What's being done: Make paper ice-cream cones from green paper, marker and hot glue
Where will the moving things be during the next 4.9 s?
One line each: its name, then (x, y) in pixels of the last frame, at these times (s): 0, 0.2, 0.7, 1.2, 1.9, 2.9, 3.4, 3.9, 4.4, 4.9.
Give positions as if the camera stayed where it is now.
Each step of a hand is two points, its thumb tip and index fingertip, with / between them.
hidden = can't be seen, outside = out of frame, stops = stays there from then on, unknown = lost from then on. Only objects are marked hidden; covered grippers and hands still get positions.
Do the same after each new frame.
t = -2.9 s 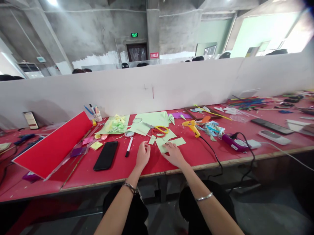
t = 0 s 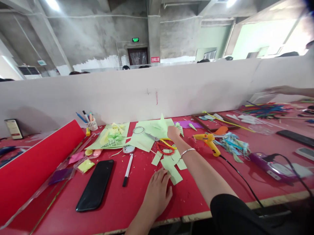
medium green paper sheet: (141, 142) (141, 142) (141, 142) (139, 139) (145, 129) (175, 128) (165, 186) (144, 192) (137, 186) (137, 186)
fan-shaped green paper piece: (172, 157) (172, 157) (172, 157) (172, 157) (172, 157) (172, 157) (172, 157) (172, 157) (177, 159) (178, 161)
left hand: (168, 187)/(172, 177) (168, 187)/(171, 178) (169, 187)/(171, 177) (169, 186)/(171, 175) (169, 186)/(172, 177) (173, 189)/(170, 171) (154, 183)/(147, 166) (133, 193)/(135, 183) (130, 192)/(132, 185) (130, 193)/(129, 184)

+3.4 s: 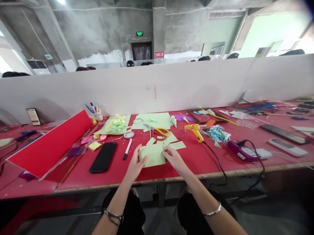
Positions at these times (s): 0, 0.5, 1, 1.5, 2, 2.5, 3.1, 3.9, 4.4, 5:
medium green paper sheet: (152, 155) (138, 161) (133, 158) stops
fan-shaped green paper piece: (168, 139) (168, 139) (166, 143) (168, 144) (163, 143) (163, 144) (154, 147) (155, 151) stops
small green paper rectangle: (178, 146) (178, 146) (178, 146) (178, 146) (178, 146) (178, 146) (178, 146) (169, 149) (177, 147) (177, 147)
left hand: (145, 155)/(142, 145) (130, 164)/(132, 158) (128, 164)/(130, 160) (128, 164)/(127, 158) unknown
right hand: (163, 151)/(163, 153) (158, 152)/(165, 139) (159, 149)/(162, 144) (167, 144)/(169, 141) (165, 137)/(168, 135) (170, 144)/(168, 144) (167, 141)/(167, 137) (168, 145)/(167, 143) (213, 130)/(220, 126) (165, 145)/(164, 141)

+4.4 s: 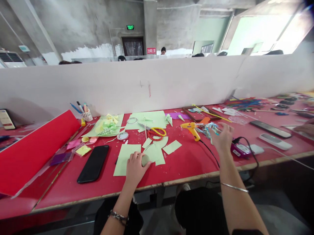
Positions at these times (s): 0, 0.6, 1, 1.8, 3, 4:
medium green paper sheet: (126, 159) (126, 159) (126, 159) (126, 159) (129, 165) (133, 172)
fan-shaped green paper piece: (151, 154) (152, 156) (153, 156) (126, 159) (109, 166) (126, 167)
curved green paper offcut: (161, 142) (160, 145) (160, 145) (165, 136) hidden hidden
left hand: (149, 162)/(145, 157) (153, 163)/(146, 155) (153, 161)/(150, 158) (118, 155)/(124, 162) (109, 172)/(112, 169) (121, 175)/(124, 167)
right hand: (212, 130)/(218, 126) (162, 147)/(160, 142) (162, 142)/(164, 138) (166, 132)/(166, 125) (135, 167)/(138, 150) (158, 160)/(156, 151)

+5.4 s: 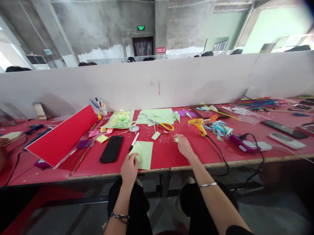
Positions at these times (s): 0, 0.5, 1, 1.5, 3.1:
fan-shaped green paper piece: (137, 153) (136, 155) (137, 155) (141, 149) (144, 149)
small green paper rectangle: (177, 138) (171, 134) (166, 130) (160, 125) hidden
small green paper rectangle: (177, 138) (172, 135) (167, 131) (161, 127) hidden
tiny green paper strip: (156, 135) (154, 136) (159, 139) (161, 123) hidden
left hand: (135, 159)/(137, 154) (134, 159)/(137, 155) (135, 159)/(137, 155) (137, 153)/(132, 145) unknown
right hand: (181, 142)/(174, 138) (152, 135)/(156, 132) (155, 135)/(156, 132) (164, 126)/(160, 127) (156, 148)/(151, 146)

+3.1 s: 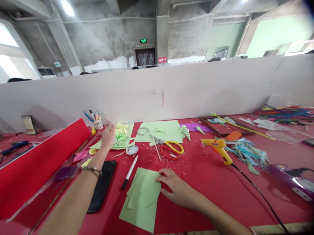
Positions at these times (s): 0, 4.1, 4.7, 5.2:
crosshatched green paper cone: (186, 132) (171, 178) (186, 177) (176, 197)
clear bag of yellow clay: (87, 163) hidden (136, 214) (152, 231)
right hand: (161, 189)/(154, 183) (175, 185)/(174, 172) (183, 186)/(185, 172) (175, 196)/(174, 173)

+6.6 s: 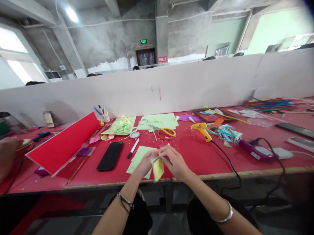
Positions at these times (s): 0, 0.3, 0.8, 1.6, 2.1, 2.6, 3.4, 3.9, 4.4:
clear bag of yellow clay: (158, 168) (171, 150) (167, 151) (157, 140) (159, 138) (156, 135) (160, 143) (163, 147) (160, 144)
right hand: (163, 156)/(160, 159) (169, 146)/(164, 145) (169, 145)/(166, 145) (167, 145)/(163, 145) (167, 145)/(163, 145) (166, 144)/(163, 144) (167, 146)/(163, 146) (166, 148)/(165, 151) (176, 137)/(174, 137)

